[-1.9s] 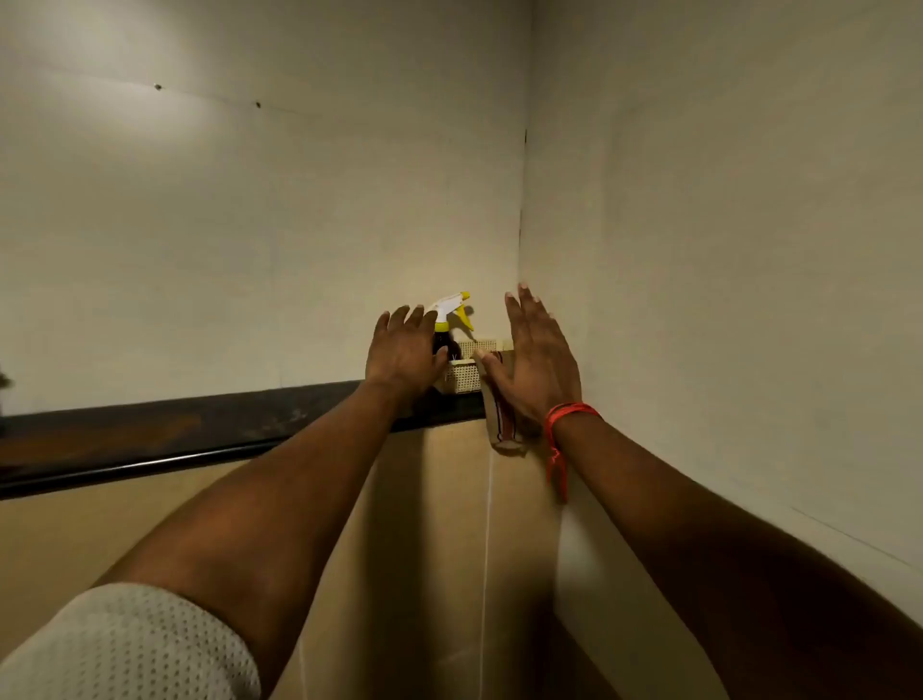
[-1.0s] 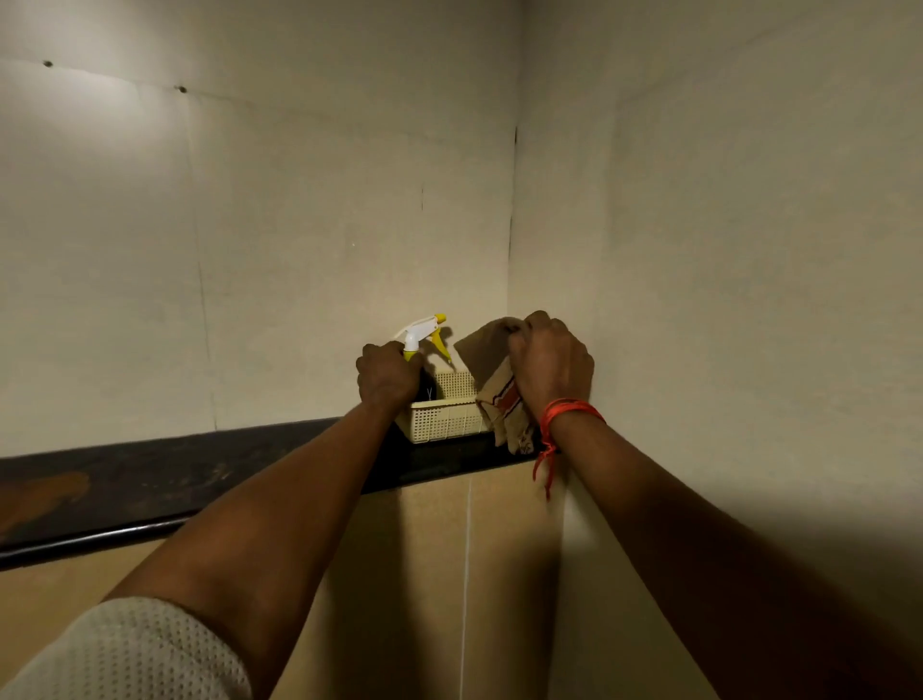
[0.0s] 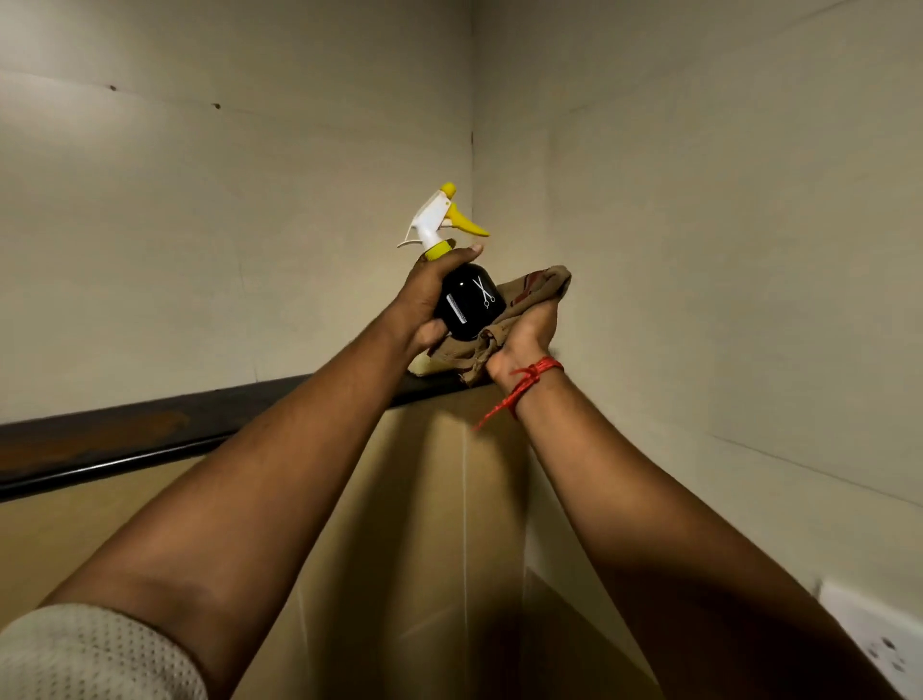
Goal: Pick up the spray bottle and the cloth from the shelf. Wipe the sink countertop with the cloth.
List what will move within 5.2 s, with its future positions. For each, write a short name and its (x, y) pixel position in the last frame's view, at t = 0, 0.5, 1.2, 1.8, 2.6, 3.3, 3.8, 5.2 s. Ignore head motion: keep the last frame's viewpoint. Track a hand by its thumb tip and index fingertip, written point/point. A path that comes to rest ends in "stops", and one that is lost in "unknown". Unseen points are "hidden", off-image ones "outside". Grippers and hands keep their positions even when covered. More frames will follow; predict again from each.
black spray bottle with white and yellow trigger: (460, 281) (632, 539) hidden hidden outside outside outside outside
brown cloth with red stripe: (597, 397) outside hidden hidden outside outside outside outside
left hand: (483, 257)/(469, 259) (672, 486)/(658, 440) unknown

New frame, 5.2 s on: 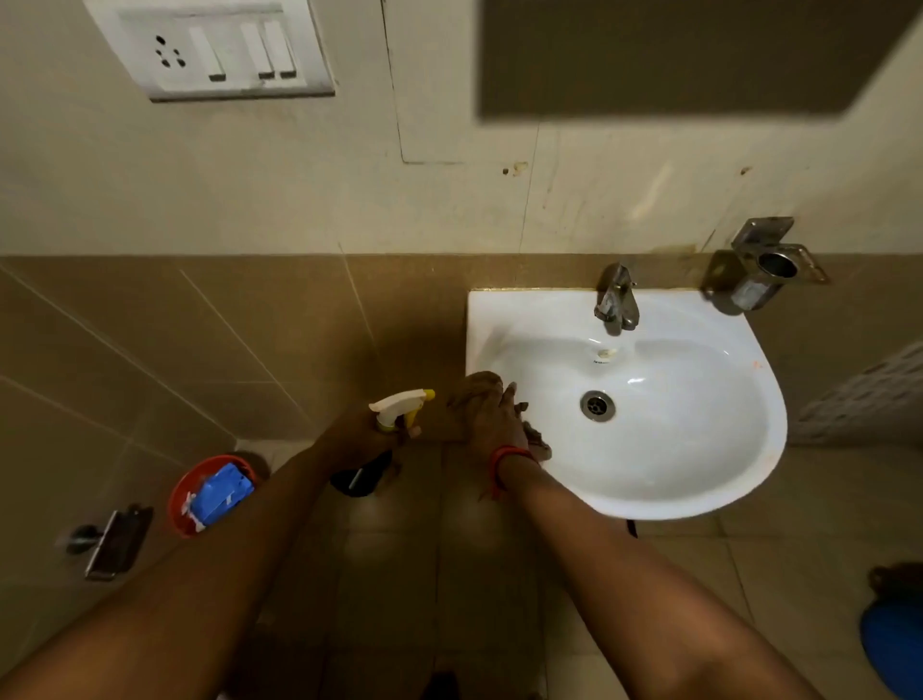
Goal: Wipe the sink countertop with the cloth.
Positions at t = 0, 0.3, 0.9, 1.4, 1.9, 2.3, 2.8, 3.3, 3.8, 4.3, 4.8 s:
black spray bottle with white and yellow trigger: (372, 450) (399, 478) (392, 431) (389, 380) (381, 392) (416, 456) (510, 539) (503, 466) (524, 412) (557, 427) (612, 429)
brown cloth with red stripe: (490, 408) (592, 500) (496, 428) (543, 321) (486, 357) (504, 442) (878, 600) (611, 522) (567, 499) (628, 509) (705, 501)
left hand: (403, 436)/(411, 427) (424, 460)/(435, 425) (415, 407)/(417, 399) (415, 363)/(419, 355) (409, 374)/(407, 367) (447, 442)/(450, 440) (567, 546)/(597, 520) (562, 464)/(553, 446) (566, 404)/(572, 390) (600, 424)/(601, 414) (653, 428)/(677, 428)
right hand: (483, 429)/(502, 391) (598, 539)/(589, 476) (472, 444)/(478, 399) (534, 317)/(570, 295) (437, 366)/(456, 331) (507, 454)/(510, 436) outside/(832, 576) (567, 522)/(597, 483) (556, 511)/(571, 478) (604, 517)/(613, 494) (700, 511)/(693, 459)

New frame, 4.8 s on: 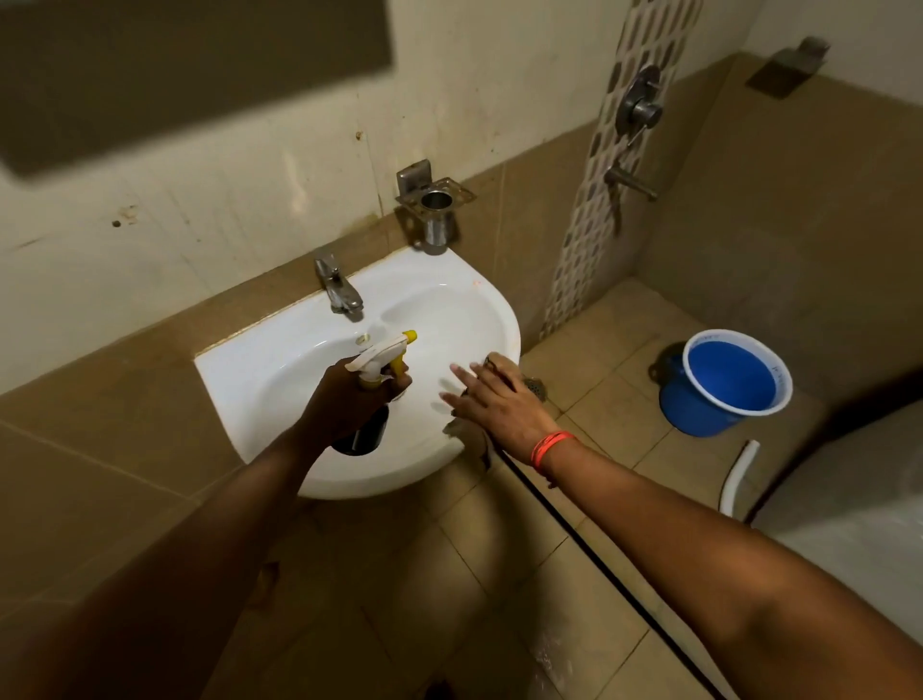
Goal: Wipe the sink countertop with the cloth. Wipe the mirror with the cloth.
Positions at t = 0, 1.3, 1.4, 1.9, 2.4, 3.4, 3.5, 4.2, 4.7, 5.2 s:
black spray bottle with white and yellow trigger: (368, 404) (382, 369) (378, 369) (385, 367) (393, 392) (337, 400) (331, 406) (216, 440) outside hidden
brown cloth with red stripe: (486, 408) (486, 322) (474, 306) (472, 304) (498, 350) (433, 271) (410, 283) (231, 390) (119, 257) hidden
left hand: (403, 381)/(411, 370) (407, 348)/(399, 339) (400, 351)/(394, 340) (398, 347)/(393, 334) (405, 363)/(396, 354) (333, 366)/(325, 365) (327, 370)/(316, 369) (207, 393)/(189, 393) outside unknown
right hand: (488, 418)/(461, 382) (487, 326)/(517, 317) (469, 304)/(501, 280) (470, 308)/(501, 288) (488, 345)/(529, 332) (428, 265)/(443, 248) (403, 284)/(413, 265) (219, 416)/(208, 404) (136, 247)/(107, 247) unknown

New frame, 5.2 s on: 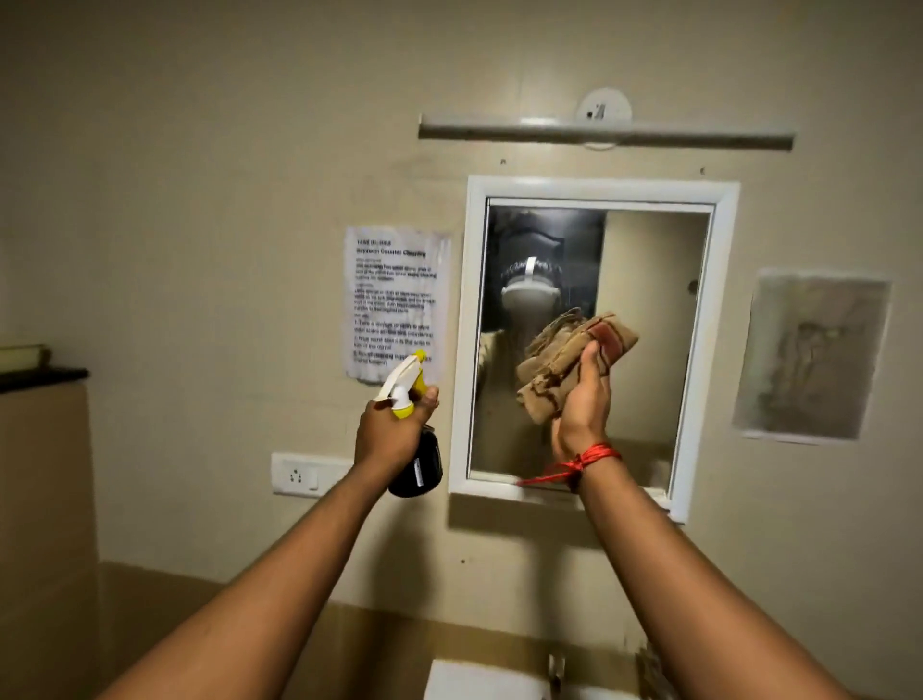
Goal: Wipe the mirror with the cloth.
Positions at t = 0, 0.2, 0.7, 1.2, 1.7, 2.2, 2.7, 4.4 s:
black spray bottle with white and yellow trigger: (411, 439) (425, 382) (436, 313) (414, 299) (394, 429) (395, 431) (392, 399) (396, 493)
brown cloth with red stripe: (571, 361) (584, 293) (563, 225) (491, 190) (462, 435) (461, 447) (475, 193) (489, 472)
left hand: (437, 379)/(435, 384) (449, 327)/(440, 345) (457, 264)/(443, 281) (431, 259)/(424, 268) (412, 392)/(407, 399) (411, 389)/(409, 394) (407, 365)/(407, 365) (434, 470)/(439, 457)
right hand: (585, 335)/(568, 333) (571, 288)/(571, 278) (555, 245)/(579, 186) (474, 213)/(479, 157) (443, 472)/(444, 446) (455, 461)/(440, 428) (458, 210)/(468, 153) (464, 487)/(446, 487)

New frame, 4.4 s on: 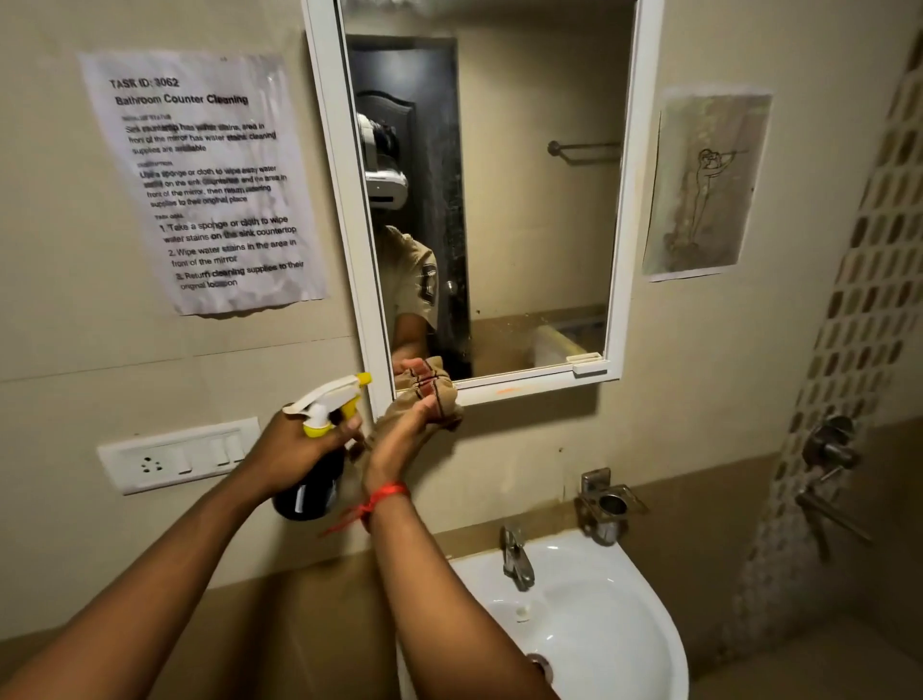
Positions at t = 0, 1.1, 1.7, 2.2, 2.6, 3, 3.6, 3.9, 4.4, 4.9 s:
black spray bottle with white and yellow trigger: (314, 459) (307, 433) (251, 442) (296, 443) (422, 424) (538, 380) (563, 342) (606, 301) (560, 295) (529, 300)
brown cloth with red stripe: (423, 395) (480, 390) (394, 413) (513, 389) (592, 396) (626, 358) (682, 342) (706, 305) (621, 250) (627, 47)
left hand: (357, 416)/(358, 397) (346, 377)/(350, 345) (296, 378)/(315, 358) (337, 385)/(351, 380) (468, 366)/(467, 382) (562, 334)/(561, 337) (588, 292)/(580, 284) (645, 241)/(613, 256) (576, 235)/(563, 229) (542, 243)/(539, 240)
right hand: (398, 422)/(375, 429) (471, 375)/(501, 402) (396, 393)/(412, 409) (519, 369)/(535, 385) (587, 389)/(610, 380) (608, 369)/(632, 350) (690, 310)/(674, 325) (680, 368)/(675, 374) (611, 238)/(648, 192) (635, 4)/outside

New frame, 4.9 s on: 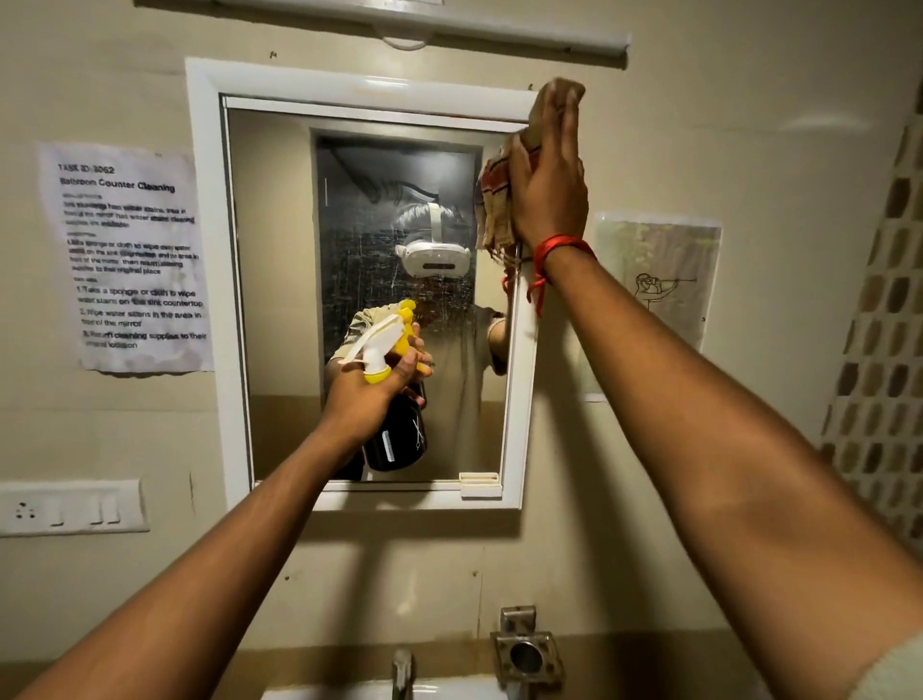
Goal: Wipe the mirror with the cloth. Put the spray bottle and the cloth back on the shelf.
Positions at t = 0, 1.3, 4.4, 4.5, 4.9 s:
black spray bottle with white and yellow trigger: (389, 410) (391, 374) outside outside outside
brown cloth with red stripe: (516, 176) (516, 180) hidden outside outside
left hand: (408, 353)/(416, 348) (404, 315)/(416, 316) outside outside outside
right hand: (514, 140)/(553, 93) (532, 120)/(564, 100) unknown

